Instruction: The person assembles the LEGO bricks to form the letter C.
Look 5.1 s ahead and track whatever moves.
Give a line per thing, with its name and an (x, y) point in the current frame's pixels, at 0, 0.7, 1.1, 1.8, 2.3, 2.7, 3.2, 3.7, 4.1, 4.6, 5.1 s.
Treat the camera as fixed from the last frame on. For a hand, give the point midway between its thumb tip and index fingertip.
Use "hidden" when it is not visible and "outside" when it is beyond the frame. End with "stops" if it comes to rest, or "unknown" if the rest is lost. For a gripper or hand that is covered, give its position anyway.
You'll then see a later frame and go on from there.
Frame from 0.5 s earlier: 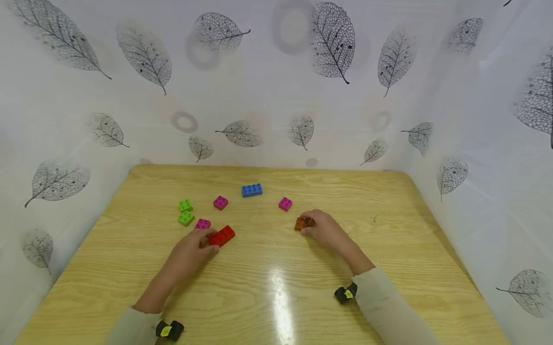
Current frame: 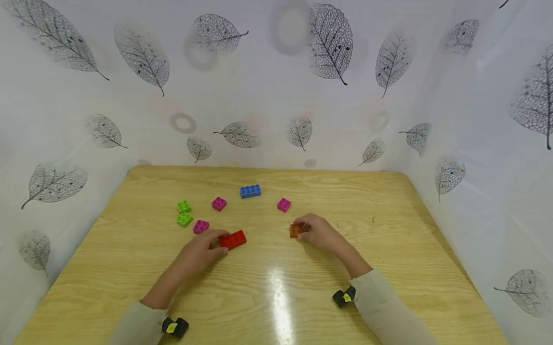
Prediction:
long red LEGO brick: (232, 240) (251, 243) (257, 245) (265, 244) stops
orange-brown square LEGO brick: (296, 230) (285, 239) (279, 241) stops
left hand: (228, 242) (246, 242) (252, 243) (260, 242) (261, 243) (260, 243) (260, 242) (231, 229) (205, 223) stops
right hand: (295, 231) (284, 240) (279, 241) (277, 241) stops

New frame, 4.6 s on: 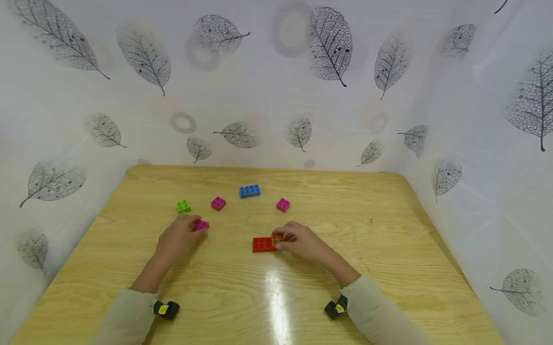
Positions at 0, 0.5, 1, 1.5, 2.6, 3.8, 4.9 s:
pink square LEGO brick: (201, 226) (203, 228) (210, 230) (232, 231) (252, 241) stops
left hand: (202, 224) (203, 226) (211, 228) (234, 232) (255, 243) (255, 242) (194, 216)

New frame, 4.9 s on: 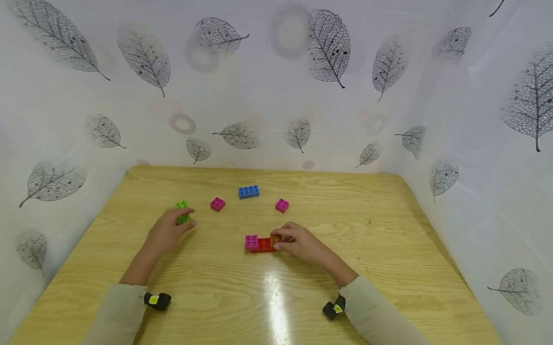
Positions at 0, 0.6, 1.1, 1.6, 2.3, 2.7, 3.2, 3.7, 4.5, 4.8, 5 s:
lime green square LEGO brick: (183, 219) (176, 217) (178, 218) (193, 219) (233, 224) (243, 229) (251, 237) stops
left hand: (193, 217) (181, 214) (179, 215) (194, 215) (235, 225) (246, 230) (252, 237) (254, 239) (247, 229) (234, 217) (224, 207)

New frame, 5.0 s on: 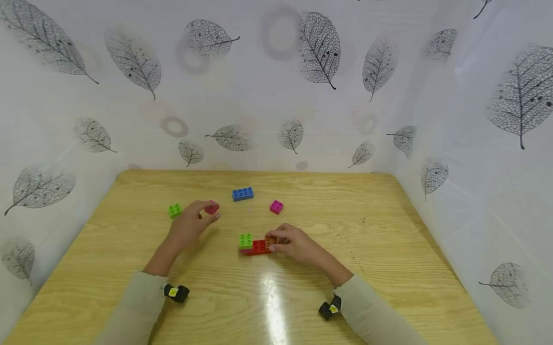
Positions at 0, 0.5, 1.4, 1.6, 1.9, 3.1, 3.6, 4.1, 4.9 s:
pink square LEGO brick: (212, 208) (212, 207) (214, 208) (217, 210) (222, 214) (243, 234) stops
left hand: (218, 210) (211, 204) (214, 206) (217, 209) (223, 213) (244, 235) stops

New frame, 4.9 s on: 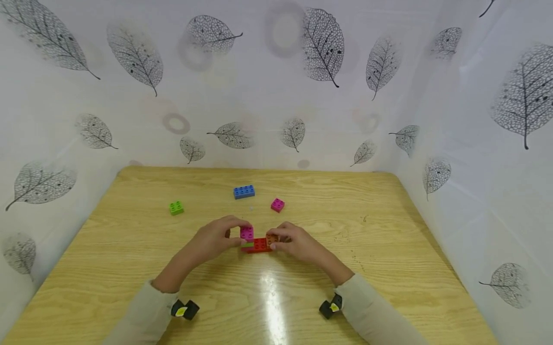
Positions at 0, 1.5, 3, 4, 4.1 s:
lime green square LEGO brick: (176, 207) (176, 206) (191, 210) (231, 218) (234, 220)
left hand: (248, 236) (181, 204) (190, 209) (232, 220) (235, 220)

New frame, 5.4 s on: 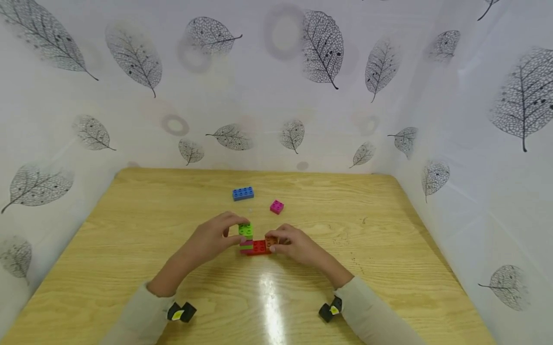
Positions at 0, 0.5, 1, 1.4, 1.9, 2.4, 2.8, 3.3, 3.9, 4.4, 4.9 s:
right hand: (267, 242) (267, 242) (267, 242) (267, 242) (267, 241) (251, 229) (247, 231) (247, 233) (247, 232) (254, 220) (251, 196)

